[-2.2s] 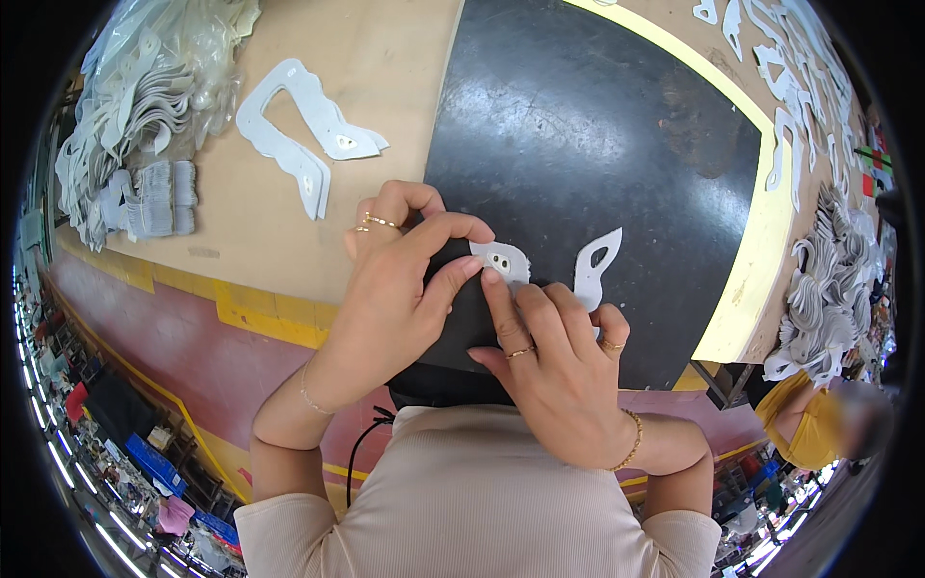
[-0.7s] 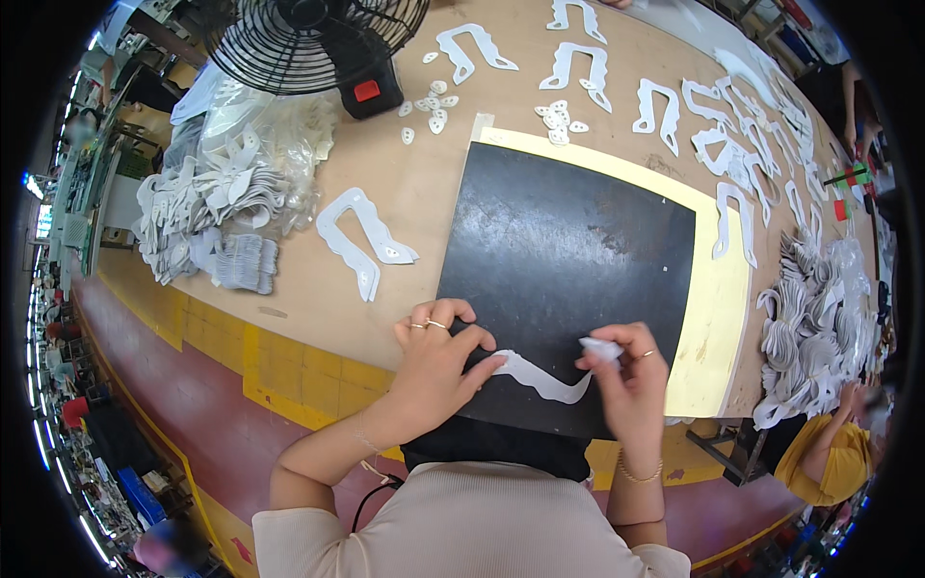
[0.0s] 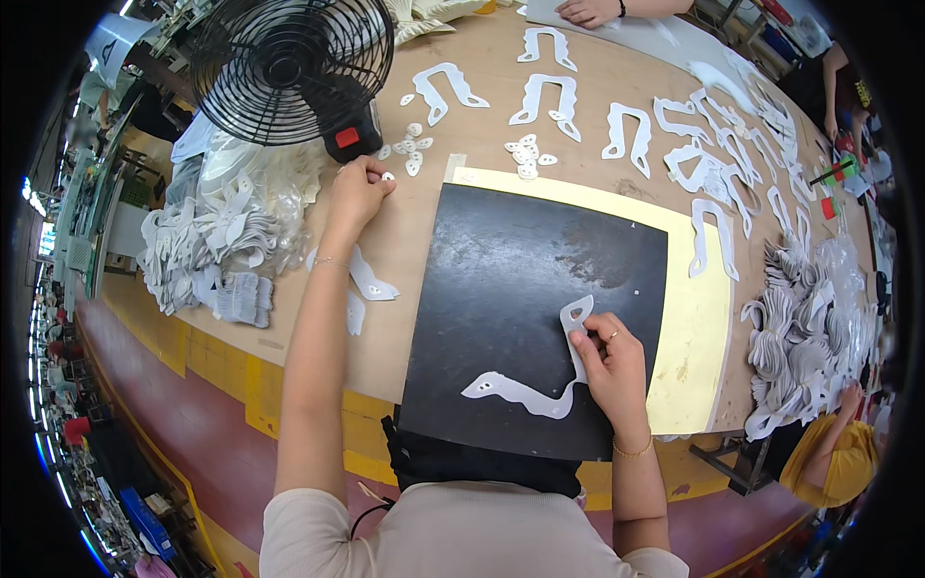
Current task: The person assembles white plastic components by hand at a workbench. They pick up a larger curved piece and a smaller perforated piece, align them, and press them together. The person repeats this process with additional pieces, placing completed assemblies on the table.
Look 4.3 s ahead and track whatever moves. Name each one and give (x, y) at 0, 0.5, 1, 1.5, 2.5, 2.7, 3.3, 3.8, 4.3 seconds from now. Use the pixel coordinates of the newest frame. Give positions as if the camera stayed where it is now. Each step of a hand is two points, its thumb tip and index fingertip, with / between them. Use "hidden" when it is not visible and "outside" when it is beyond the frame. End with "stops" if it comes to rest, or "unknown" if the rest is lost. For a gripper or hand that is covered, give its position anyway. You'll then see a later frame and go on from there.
white U-shaped curved piece: (556, 402) (574, 395) (576, 382) (572, 350) stops
small white perforated piece: (387, 176) (538, 340) (539, 330) stops
left hand: (388, 184)/(380, 170) (524, 340)/(529, 334) (516, 341)/(528, 325) (516, 346)/(524, 332) unknown
right hand: (573, 334)/(578, 325) (575, 344)/(568, 331) (550, 349)/(552, 339) (552, 345)/(554, 327) stops

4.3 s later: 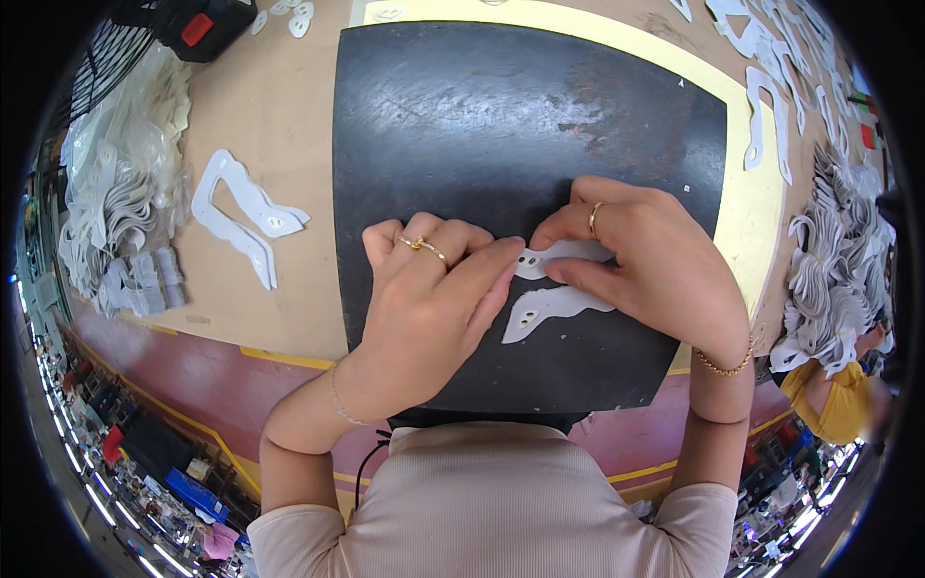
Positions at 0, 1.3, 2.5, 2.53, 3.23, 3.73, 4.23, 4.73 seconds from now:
left hand: (498, 273)/(512, 245) (503, 268)/(518, 245) (483, 260)/(489, 252) (484, 261)/(490, 253) (487, 252)/(493, 245) (489, 250)/(493, 236) (506, 331)/(530, 292) (513, 329)/(536, 298)
right hand: (558, 268)/(550, 236) (563, 260)/(553, 231) (554, 260)/(554, 239) (554, 262)/(555, 241) (554, 252)/(552, 234) (554, 250)/(554, 232) (570, 249)/(569, 227) (562, 239)/(567, 229)

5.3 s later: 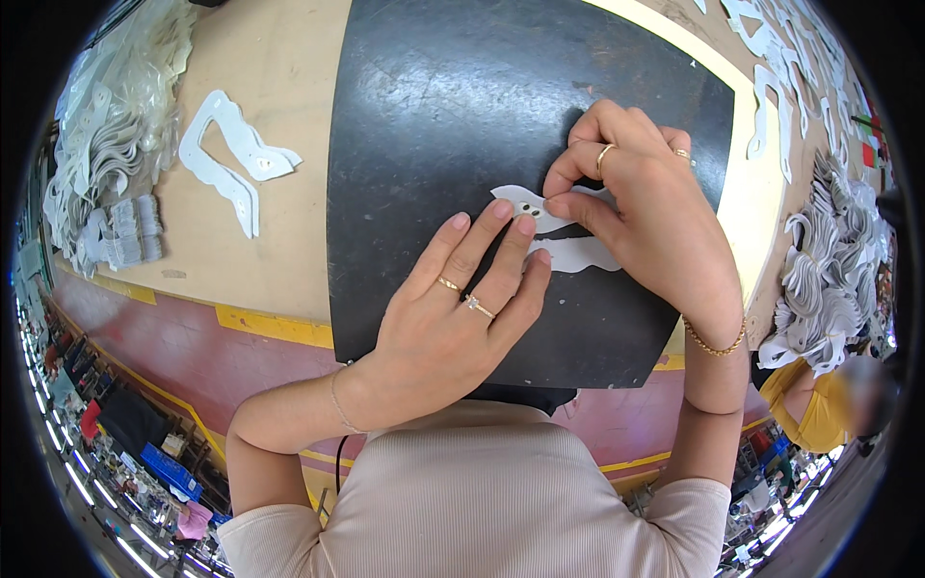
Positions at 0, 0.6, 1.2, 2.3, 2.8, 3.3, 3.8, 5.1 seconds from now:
white U-shaped curved piece: (578, 246) (567, 265) (579, 267) (580, 268) (578, 268) (559, 261) (610, 208) (622, 204)
small white perforated piece: (529, 210) (522, 217) (527, 218) (533, 214) (532, 215) (525, 214) (512, 219) (507, 226)
left hand: (514, 297)/(529, 263) (496, 298)/(509, 242) (503, 296)/(514, 242) (503, 292)/(517, 239) (505, 287)/(516, 244) (498, 292)/(514, 236) (475, 203)/(486, 183) (470, 207)/(483, 206)
right hand: (565, 199)/(570, 195) (552, 222)/(560, 213) (556, 207)/(559, 196) (556, 208)/(562, 199) (560, 210)/(563, 197) (577, 203)/(566, 188) (539, 290)/(545, 228) (506, 306)/(505, 239)

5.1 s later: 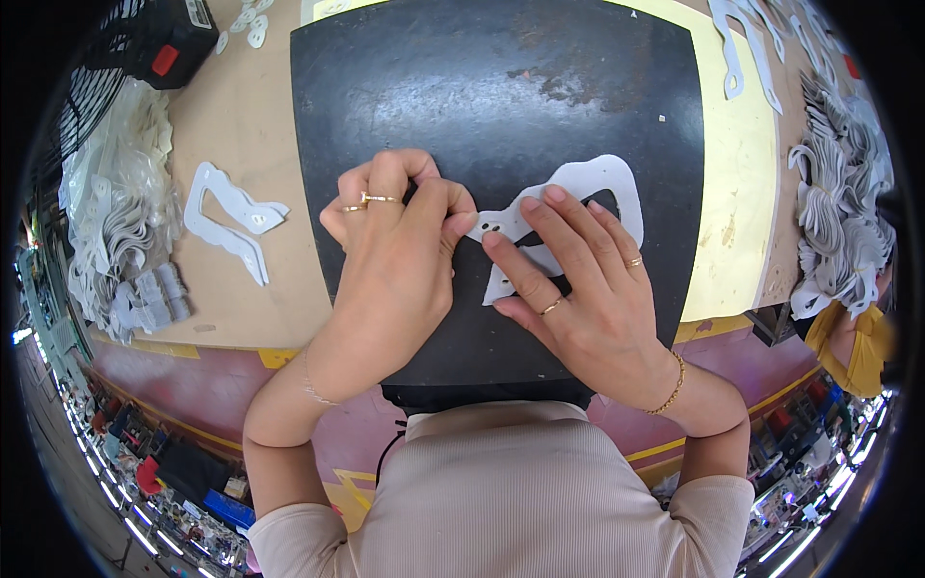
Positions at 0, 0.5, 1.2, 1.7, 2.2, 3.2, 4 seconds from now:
white U-shaped curved piece: (600, 181) (595, 181) (553, 200) (534, 247) (534, 250) (544, 251) (557, 245)
left hand: (450, 218)/(460, 215) (460, 225)/(464, 206) (481, 297)/(486, 248) (454, 239)/(451, 211) (454, 232)/(457, 209) (484, 287)/(491, 237) (484, 287)/(507, 233)
right hand: (508, 306)/(488, 242) (511, 305)/(494, 241) (555, 240)/(543, 208) (515, 228)/(514, 210) (514, 229)/(510, 213) (527, 216)/(528, 203) (529, 208)/(535, 192)

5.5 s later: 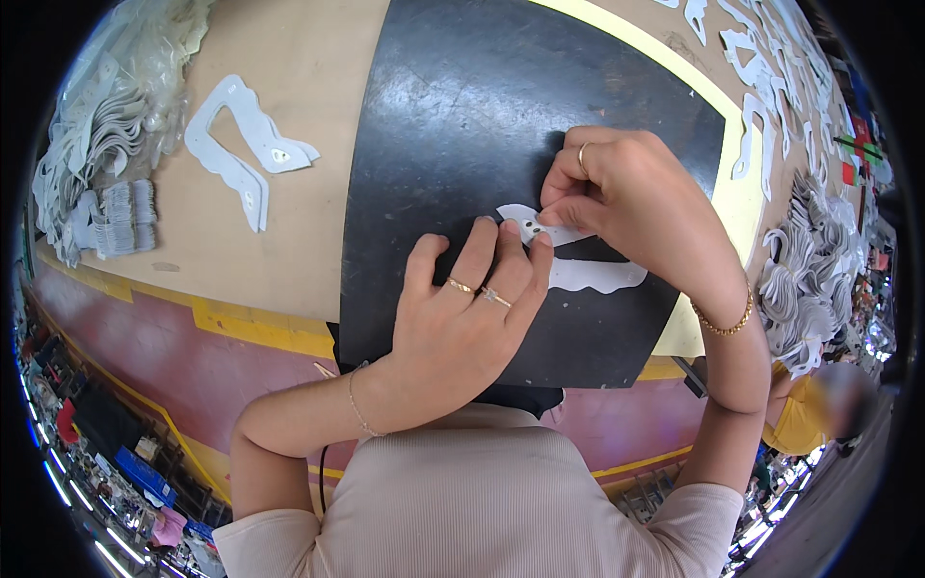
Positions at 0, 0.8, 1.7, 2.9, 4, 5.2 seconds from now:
white U-shaped curved piece: (585, 266) (585, 267) (593, 268) (592, 375) (580, 383) (600, 345)
small white perforated piece: (530, 228) (532, 227) (532, 224) (592, 326) (588, 346) (588, 299)
left hand: (513, 287)/(529, 243) (514, 285)/(531, 241) (488, 287)/(514, 244) (558, 332)/(573, 320) (568, 356)/(569, 334) (556, 323)/(576, 305)
right hand: (559, 205)/(567, 203) (549, 204)/(556, 192) (548, 202)/(547, 186) (618, 322)/(605, 289) (605, 343)/(615, 340) (579, 335)/(590, 311)

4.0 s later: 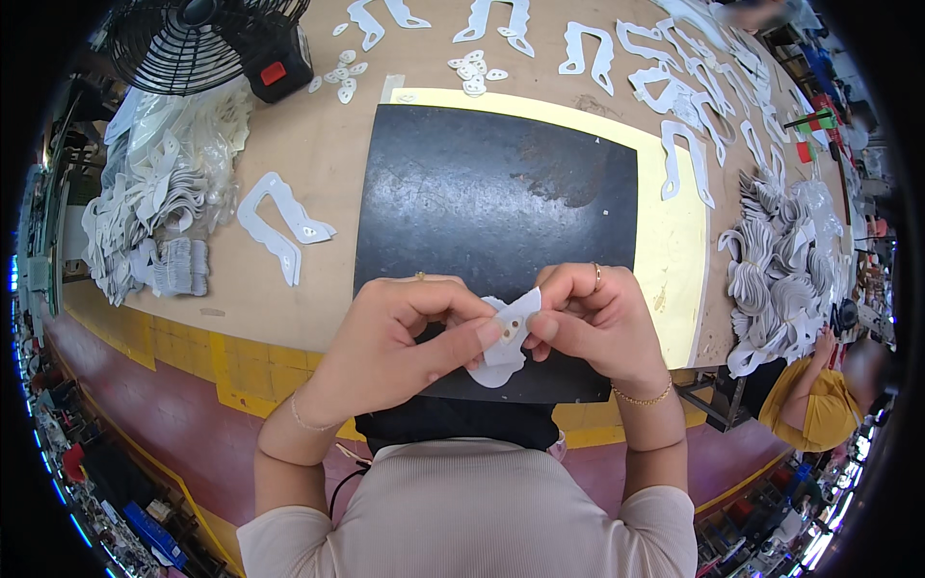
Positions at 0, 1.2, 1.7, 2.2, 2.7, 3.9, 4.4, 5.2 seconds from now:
white U-shaped curved piece: (502, 347) (523, 327) (477, 307) (445, 322) (384, 386) (269, 203) stops
small white perforated piece: (512, 328) (511, 299) hidden hidden hidden hidden hidden hidden
white U-shaped curved piece: (370, 14) (370, 14) (370, 14) (370, 14) (370, 14) outside (365, 24) outside
left hand: (494, 333)/(499, 324) (487, 316)/(504, 306) (434, 299)/(418, 291) (414, 361)/(417, 335) (377, 380)/(376, 357) (444, 287)/(438, 267) (495, 322)/(500, 304) (496, 306)/(501, 287)
right hand: (523, 323)/(534, 323) (509, 326)/(518, 311) (505, 348)/(513, 317) (482, 342)/(508, 258) (419, 355)/(399, 339) (404, 36)/(403, 34) (390, 13)/(386, 4) outside

